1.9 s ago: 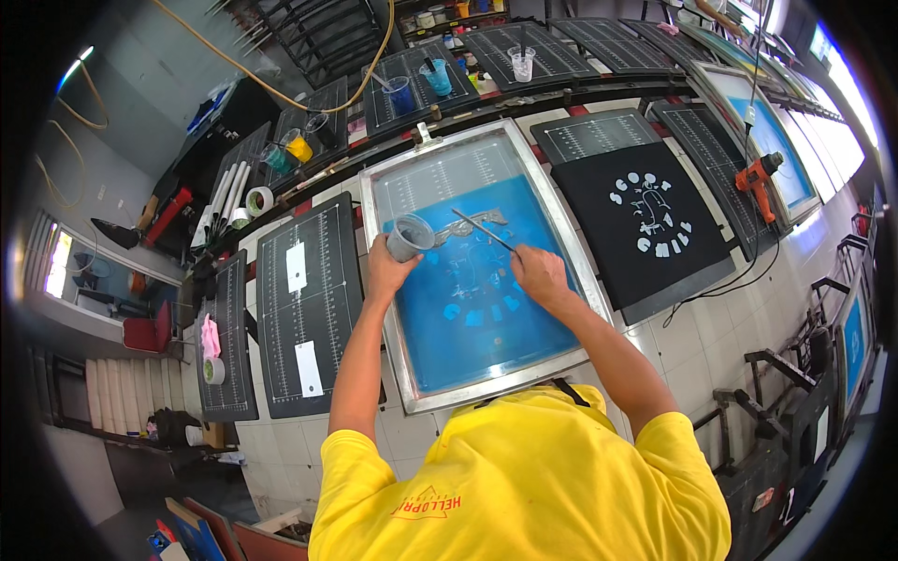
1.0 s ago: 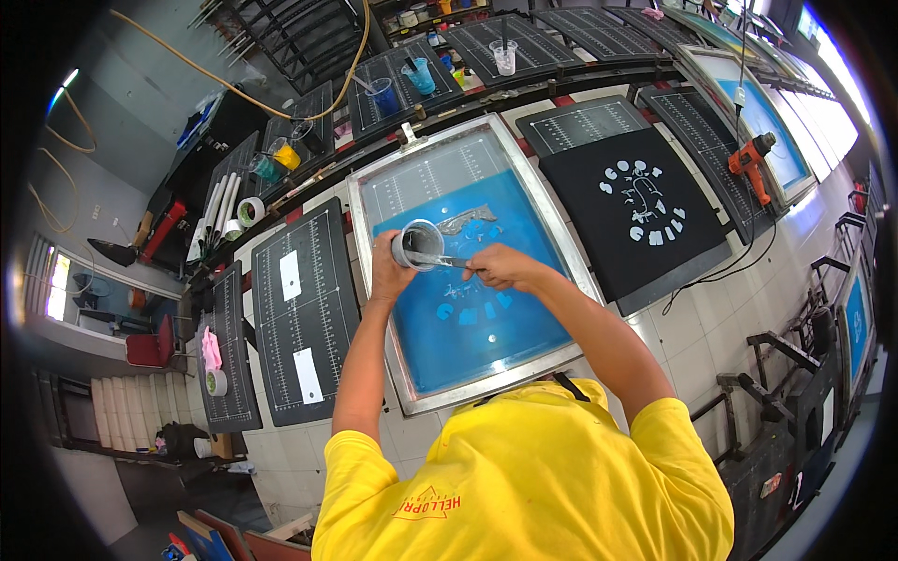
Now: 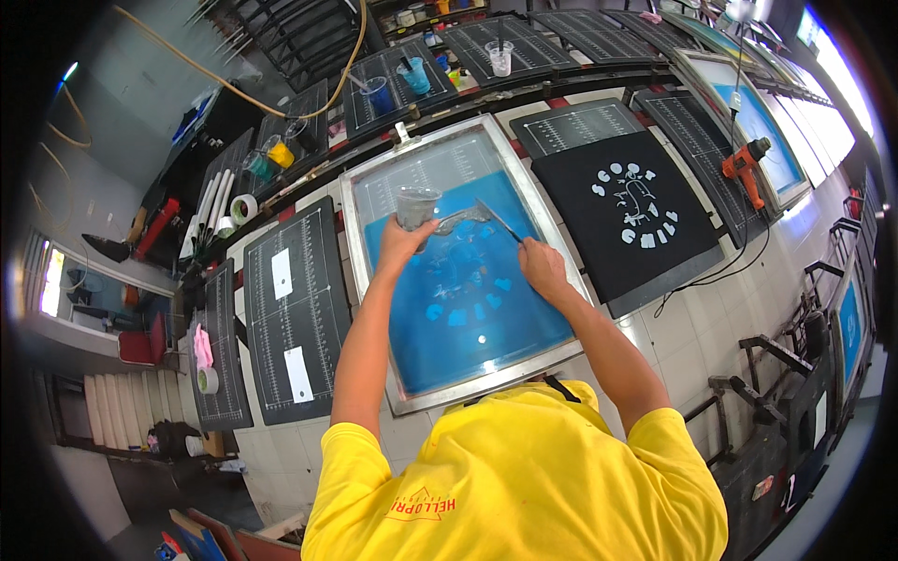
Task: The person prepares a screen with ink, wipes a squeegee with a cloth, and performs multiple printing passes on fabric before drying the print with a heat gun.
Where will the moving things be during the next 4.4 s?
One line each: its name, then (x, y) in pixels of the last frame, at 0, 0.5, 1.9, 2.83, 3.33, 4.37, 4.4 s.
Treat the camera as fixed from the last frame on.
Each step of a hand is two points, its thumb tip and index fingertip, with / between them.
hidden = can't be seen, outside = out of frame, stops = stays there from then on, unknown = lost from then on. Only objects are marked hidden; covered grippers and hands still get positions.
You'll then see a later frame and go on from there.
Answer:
clear plastic cup of gray ink: (415, 208) (359, 242) (413, 247) (423, 216) (377, 237) (405, 258) (408, 257)
black-handled metal spatula: (502, 224) (448, 249) (431, 260) (499, 209) (481, 240) (415, 265) (415, 266)
left hand: (436, 222)/(413, 216) (383, 249)/(365, 245) (412, 255)/(393, 231) (442, 231)/(417, 225) (401, 245)/(391, 236) (417, 274)/(389, 249) (421, 274)/(394, 248)
right hand: (521, 247)/(527, 252) (475, 279)/(477, 278) (450, 265)/(456, 271) (524, 231)/(522, 239) (503, 269)/(506, 267) (441, 258)/(459, 259) (436, 256)/(458, 258)

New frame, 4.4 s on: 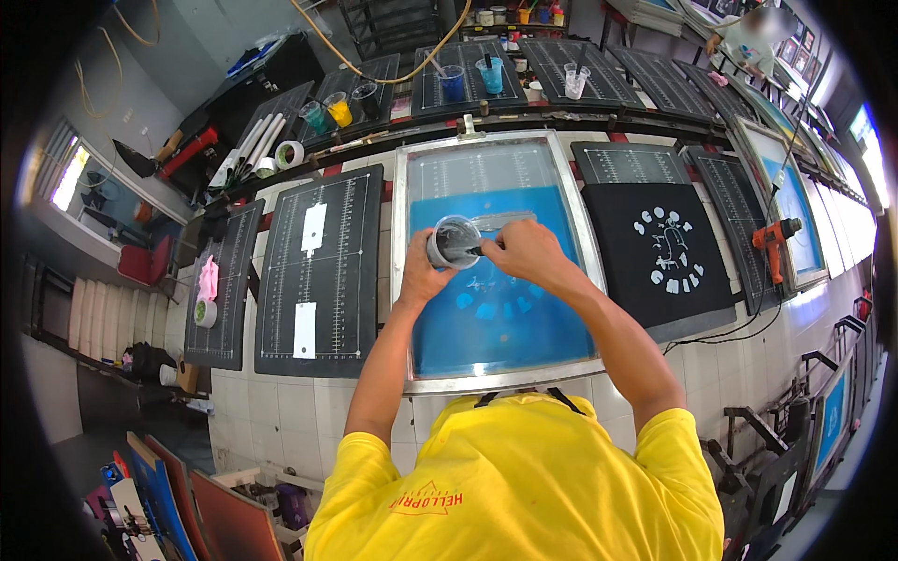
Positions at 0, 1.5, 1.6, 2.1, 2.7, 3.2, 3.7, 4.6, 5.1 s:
clear plastic cup of gray ink: (453, 243) (609, 110) (612, 101) (601, 77) (580, 81) (597, 83) stops
black-handled metal spatula: (470, 251) (619, 102) (620, 93) (612, 69) (591, 72) (609, 71) (609, 71) (609, 71) hidden
left hand: (460, 263)/(441, 231) (622, 128)/(605, 116) (627, 116)/(609, 105) (615, 89)/(599, 80) (594, 92)/(573, 91) (602, 123)/(595, 123) (420, 323)/(419, 318) (324, 396)/(329, 391) (238, 320)/(243, 317)
right hand: (487, 247)/(505, 255) (696, 289)/(692, 286) (703, 288)/(698, 285) (722, 275)/(716, 276) (723, 259)/(715, 266) (710, 264)/(704, 271) (643, 307)/(638, 302) (385, 404)/(383, 396) (336, 342)/(335, 338)

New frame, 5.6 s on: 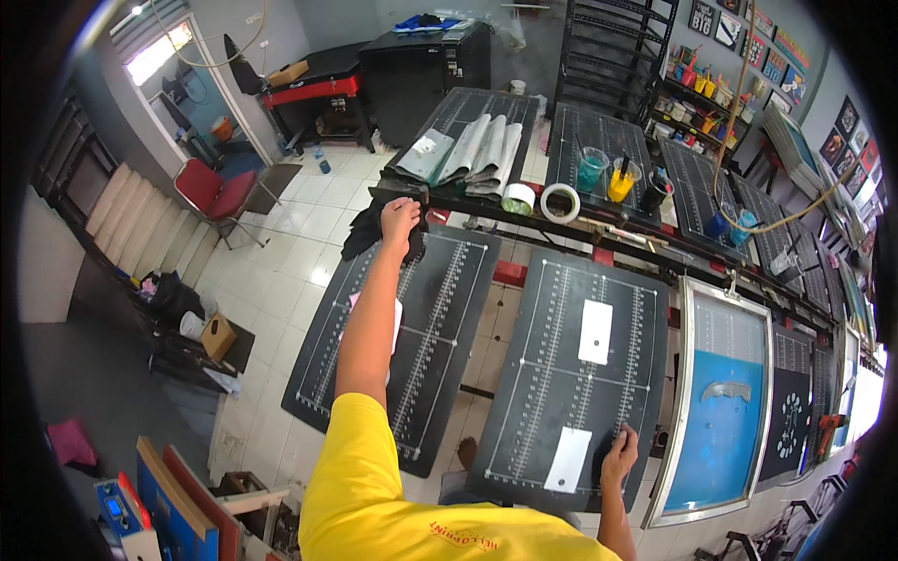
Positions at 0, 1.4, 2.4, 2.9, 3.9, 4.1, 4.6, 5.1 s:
metal squeegee with green blade: (425, 154) (416, 131) (496, 301) (257, 372) (535, 436) (555, 455) (573, 462) (561, 443)
pink cloth: (354, 300) (354, 300) (354, 300) (366, 303) (711, 395) (696, 474) (645, 464) (599, 467)
left hand: (410, 199)/(411, 197) (400, 139)/(390, 145) (461, 368)/(482, 340) (273, 410)/(283, 391) (512, 485)/(499, 460) (534, 497)/(515, 471) (557, 498)/(535, 475) (543, 477)/(523, 452)
right hand: (624, 433)/(623, 426) (617, 443)/(624, 436) (505, 361)/(501, 356) (379, 288)/(381, 290) (722, 353)/(705, 343) (694, 429)/(708, 405) (626, 453)/(635, 442) (584, 465)/(595, 453)

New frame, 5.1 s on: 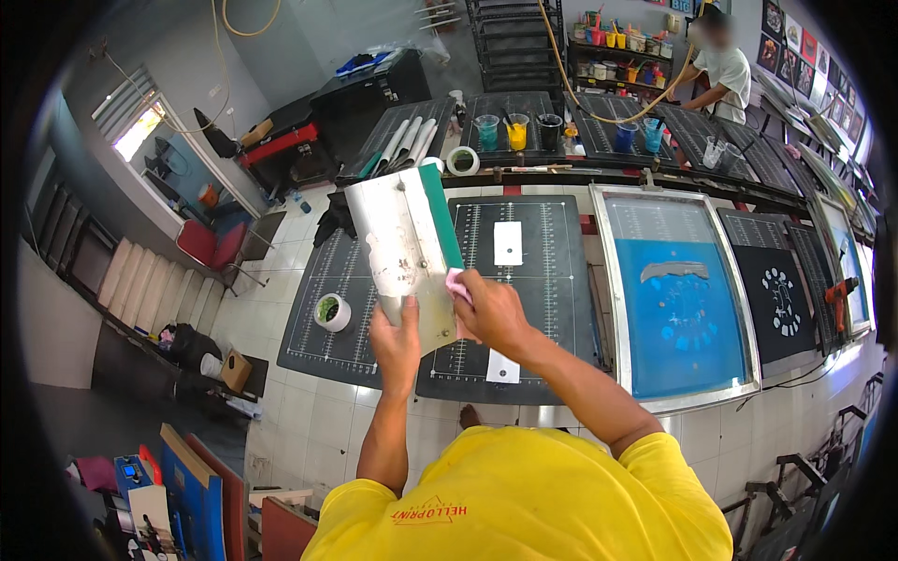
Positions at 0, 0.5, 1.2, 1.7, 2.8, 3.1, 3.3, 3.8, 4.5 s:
metal squeegee with green blade: (406, 255) (387, 259) (416, 276) (475, 313) (476, 338) (467, 339) (483, 339) (496, 310) (457, 289)
pink cloth: (457, 285) (453, 323) (481, 329) (516, 271) (508, 261) (542, 212) (507, 257) (459, 330) (483, 363)
left hand: (411, 297)/(404, 291) (387, 293)/(387, 291) (407, 300)/(430, 294) (463, 343)/(463, 335) (461, 353)/(485, 380) (449, 359)/(486, 392) (472, 353)/(509, 389) (488, 346)/(523, 378) (474, 335)/(494, 338)
right hand: (455, 295)/(460, 282) (454, 338)/(456, 329) (481, 306)/(483, 300) (500, 211)/(509, 224) (487, 235)/(513, 223) (554, 179)/(550, 172) (492, 254)/(504, 222) (464, 344)/(457, 342) (476, 377)/(482, 350)

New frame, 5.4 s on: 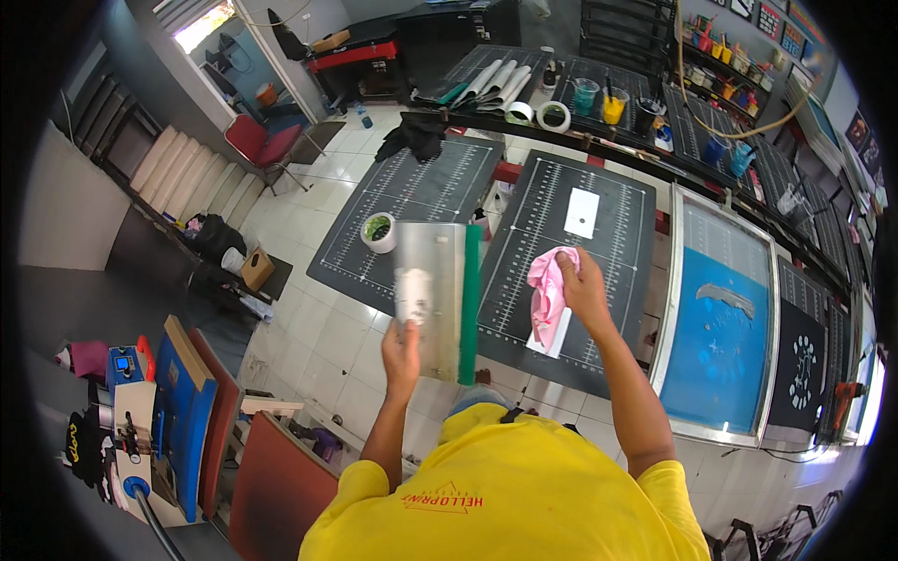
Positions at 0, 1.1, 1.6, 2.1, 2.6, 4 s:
metal squeegee with green blade: (435, 300) (333, 289) (556, 333) (722, 432) (786, 438) (771, 367)
pink cloth: (549, 290) (373, 229) stops
left hand: (410, 320)/(417, 324) (314, 316)/(323, 315) (544, 348)/(527, 311) (721, 451)/(753, 436) (649, 353)/(640, 334) (638, 345)/(627, 353)
right hand: (559, 253)/(560, 261) (398, 219)/(403, 203) (594, 390)/(620, 348) (697, 465)/(710, 454) (785, 453)/(782, 440) (776, 376)/(767, 370)

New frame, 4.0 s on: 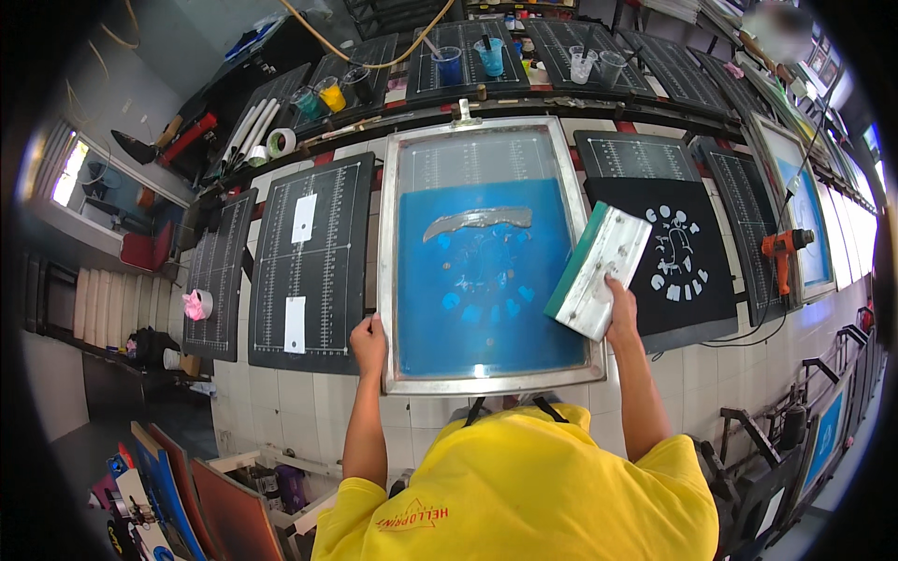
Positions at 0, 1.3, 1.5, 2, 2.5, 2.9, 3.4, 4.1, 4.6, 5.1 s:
metal squeegee with green blade: (599, 269) (478, 202) (473, 198) (475, 199) (477, 240) (482, 325) (484, 340) (490, 351) (501, 368) (502, 368)
left hand: (376, 315)/(376, 325) (503, 392)/(515, 409) (510, 395)/(512, 413) (508, 397)/(510, 415) (507, 394)/(505, 415) (507, 393)/(506, 414) (503, 390)/(507, 404) (501, 398)/(501, 403) (503, 405)/(509, 409) (375, 348)/(372, 336)
right hand: (608, 278)/(601, 273) (514, 219)/(514, 205) (508, 209)/(506, 196) (511, 210)/(509, 196) (514, 248)/(512, 233) (522, 336)/(517, 322) (526, 352)/(522, 338) (531, 363)/(523, 348) (519, 397)/(521, 369) (607, 313)/(609, 302)

